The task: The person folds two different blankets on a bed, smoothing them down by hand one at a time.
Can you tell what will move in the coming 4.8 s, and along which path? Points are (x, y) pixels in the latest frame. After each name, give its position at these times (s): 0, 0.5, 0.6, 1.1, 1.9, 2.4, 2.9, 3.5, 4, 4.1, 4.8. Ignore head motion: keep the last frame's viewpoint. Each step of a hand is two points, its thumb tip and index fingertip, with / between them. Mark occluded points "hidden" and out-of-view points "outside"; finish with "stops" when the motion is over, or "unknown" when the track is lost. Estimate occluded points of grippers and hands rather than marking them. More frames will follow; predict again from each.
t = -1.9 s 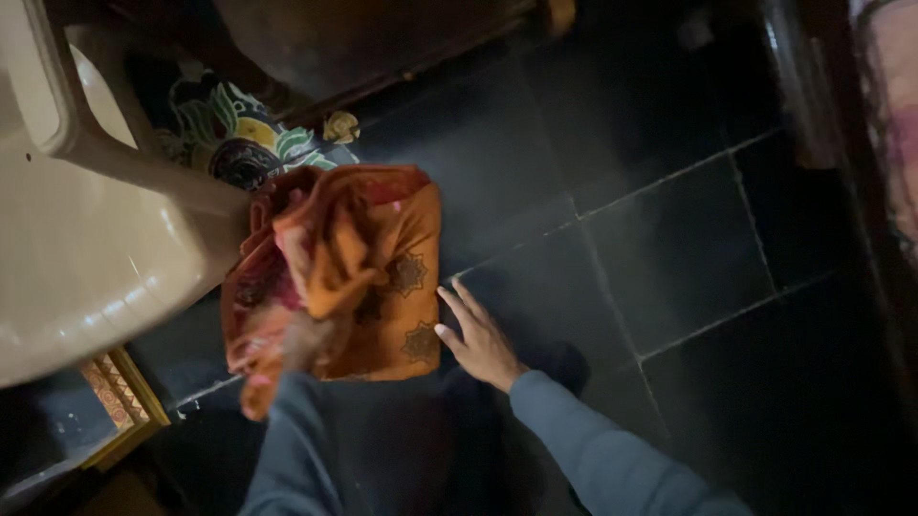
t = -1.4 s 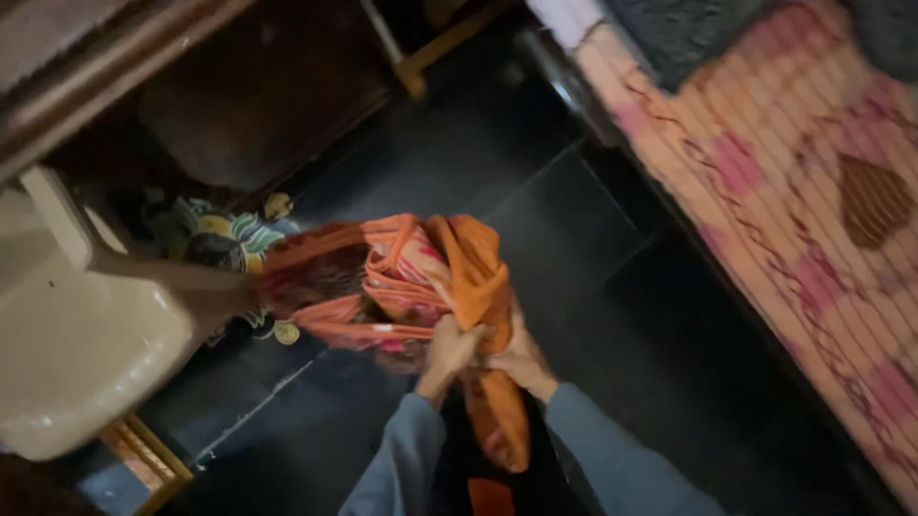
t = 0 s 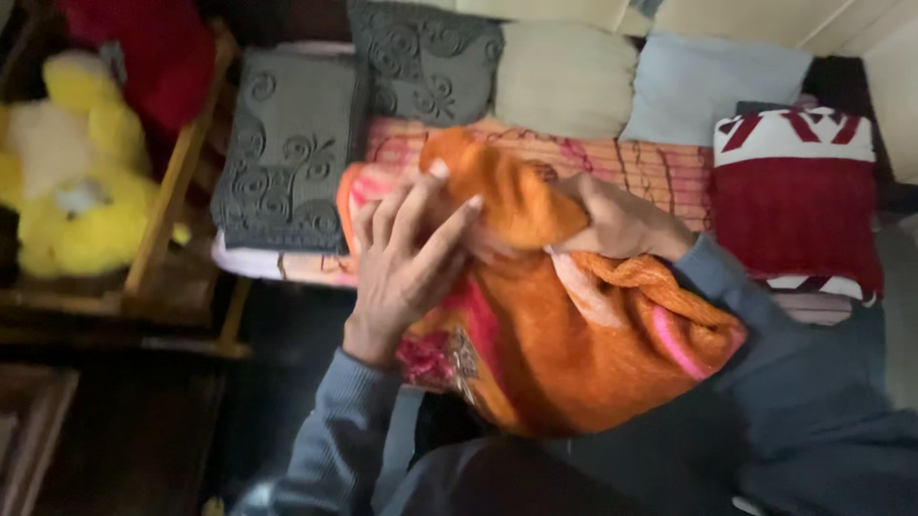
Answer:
orange floral blanket: (538, 301) (561, 227) (535, 218) (526, 103) (553, 148) (550, 221) (532, 183) (519, 214) (513, 208) (517, 194) (512, 220)
left hand: (469, 249)/(473, 197) (514, 198)/(529, 139) (519, 157)/(508, 118) outside (543, 253)/(557, 207) (522, 322)/(535, 283) (476, 126)/(477, 95) (489, 272)/(459, 252) (466, 221)/(452, 215) (456, 209)/(435, 194) (507, 256)/(503, 242)
right hand: (552, 247)/(539, 209) (597, 185)/(566, 142) (584, 196)/(578, 111) outside (656, 245)/(647, 243) (642, 299)/(626, 290) (575, 126)/(575, 116) (587, 260)/(605, 243) (577, 208)/(581, 209) (587, 208)/(590, 206) (584, 256)/(584, 259)

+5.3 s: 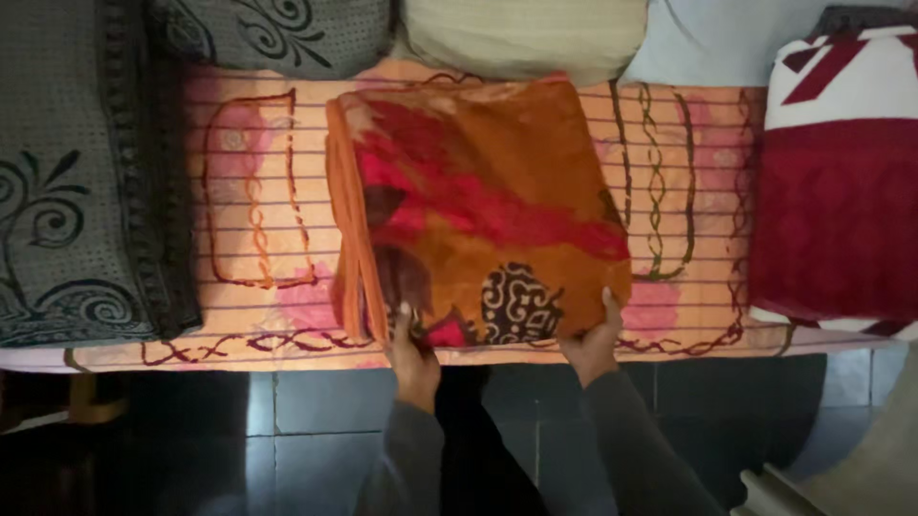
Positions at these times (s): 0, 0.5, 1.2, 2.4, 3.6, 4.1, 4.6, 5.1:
orange floral blanket: (478, 215) (470, 234) (466, 221) stops
left hand: (402, 314)/(395, 307) (418, 372)/(413, 390) (416, 261)/(404, 228) (424, 235)/(406, 200) (411, 232)/(385, 203) (381, 153)/(358, 119) (392, 137)/(373, 102) (390, 135)/(367, 101)
right hand: (607, 286)/(581, 273) (593, 326)/(606, 320) (508, 305)/(509, 270) (573, 267)/(588, 239) (412, 231)/(394, 200) (460, 143)/(474, 104) (458, 80)/(464, 50) (429, 241)/(417, 202)

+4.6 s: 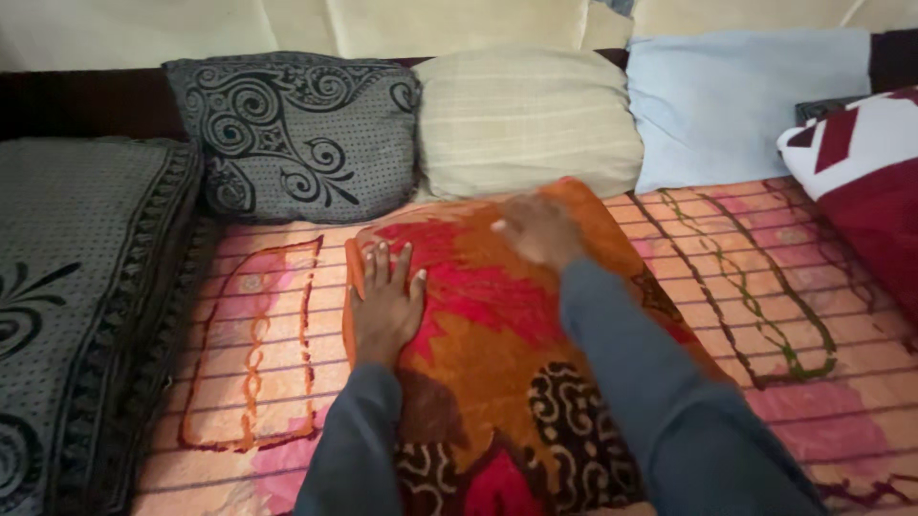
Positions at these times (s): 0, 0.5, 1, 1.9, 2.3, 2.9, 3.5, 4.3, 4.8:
orange floral blanket: (509, 344) (509, 344) (509, 344) (511, 399) (515, 422) (466, 314) (536, 360) (560, 353) (560, 353)
left hand: (422, 278)/(405, 246) (421, 279)/(400, 248) (579, 489)/(551, 422) outside outside/(607, 451) (367, 395)/(390, 339) outside (496, 436)/(491, 381) outside/(662, 443)
right hand: (496, 226)/(502, 205) (463, 400)/(448, 349) (633, 385)/(654, 334) (690, 436)/(661, 427) (764, 458)/(682, 424) (584, 303)/(496, 275) (510, 394)/(505, 356) (518, 466)/(522, 393) (698, 376)/(713, 329)

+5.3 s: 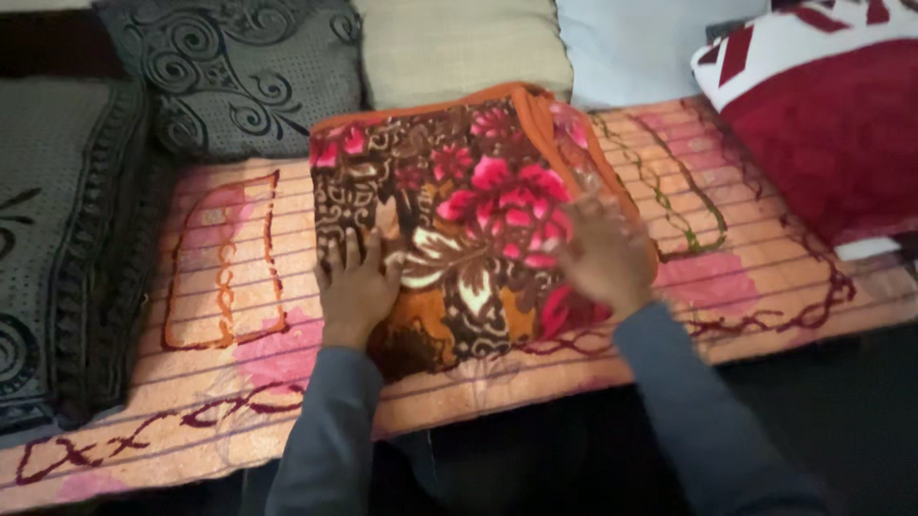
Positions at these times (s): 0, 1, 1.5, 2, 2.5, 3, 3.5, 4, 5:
orange floral blanket: (473, 229) (473, 229) (473, 229) (473, 229) (473, 229) (473, 229) (467, 247) (461, 253) (455, 273)
left hand: (396, 261)/(374, 232) (441, 156)/(432, 126) (436, 169)/(417, 139) (415, 250)/(378, 220) (423, 284)/(406, 252) (411, 255)/(385, 225) (372, 302)/(361, 281) (357, 290)/(373, 281) (361, 316)/(385, 313)
right hand: (561, 246)/(567, 209) (477, 155)/(481, 119) (497, 152)/(520, 121) (500, 248)/(521, 205) (553, 268)/(567, 222) (551, 272)/(571, 227) (572, 246)/(577, 223) (569, 253)/(565, 259) (584, 264)/(561, 260)

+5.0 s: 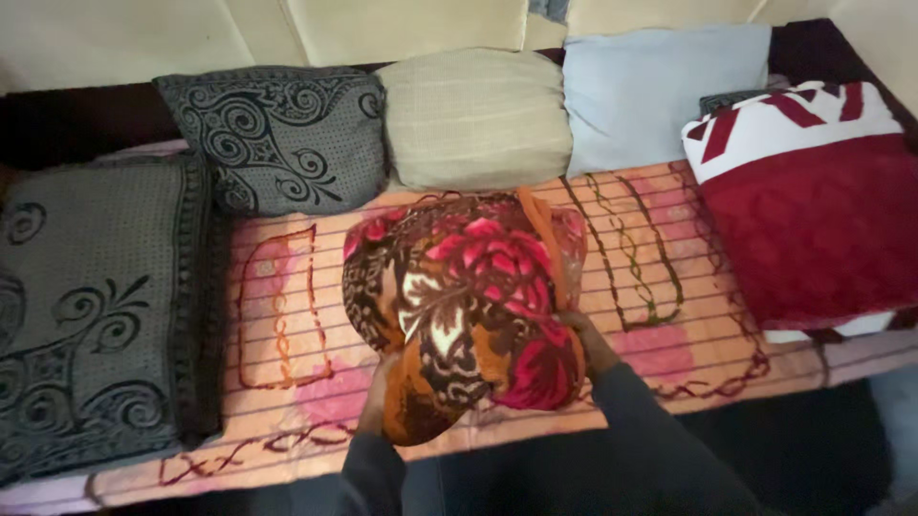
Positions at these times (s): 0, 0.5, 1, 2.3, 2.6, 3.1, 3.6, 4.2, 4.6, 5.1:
orange floral blanket: (466, 308) (534, 308) (603, 307) (793, 214) stops
left hand: (401, 349)/(417, 344) (471, 360)/(489, 346) (631, 368)/(623, 333) outside outside (909, 64)/(881, 26) outside outside (913, 281)/(886, 238) (832, 394)/(768, 344)
right hand: (559, 318)/(543, 311) (736, 312)/(679, 295) (891, 307)/(845, 272) outside outside outside (914, 79)/outside outside outside outside

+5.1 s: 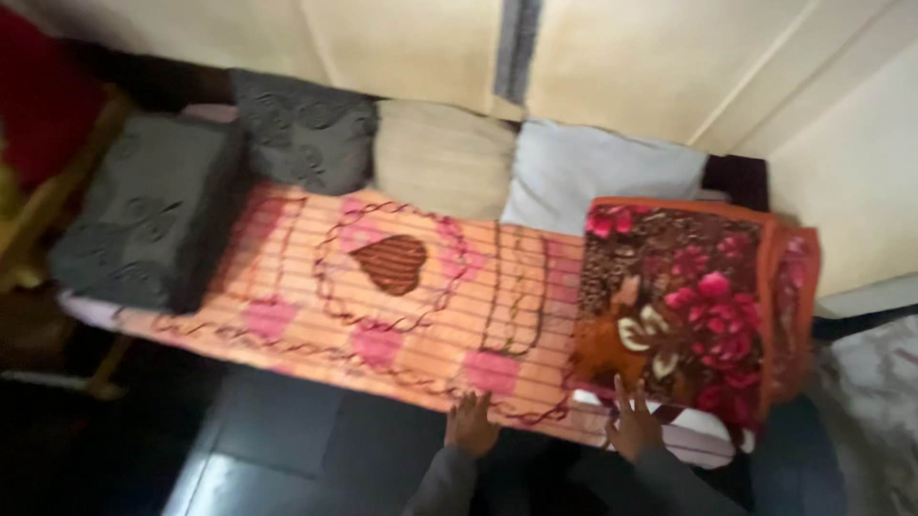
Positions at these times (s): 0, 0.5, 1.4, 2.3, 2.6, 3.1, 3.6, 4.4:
left hand: (501, 417)/(487, 383) (377, 482)/(352, 437) (188, 485)/(159, 452) (52, 466)/(41, 423) (6, 422)/outside (2, 342)/outside outside outside
right hand: (607, 423)/(620, 374) (444, 433)/(455, 380) (287, 385)/(285, 348) (153, 453)/(174, 412) (132, 399)/(147, 361) (63, 316)/(65, 281) outside (63, 350)/(88, 331)

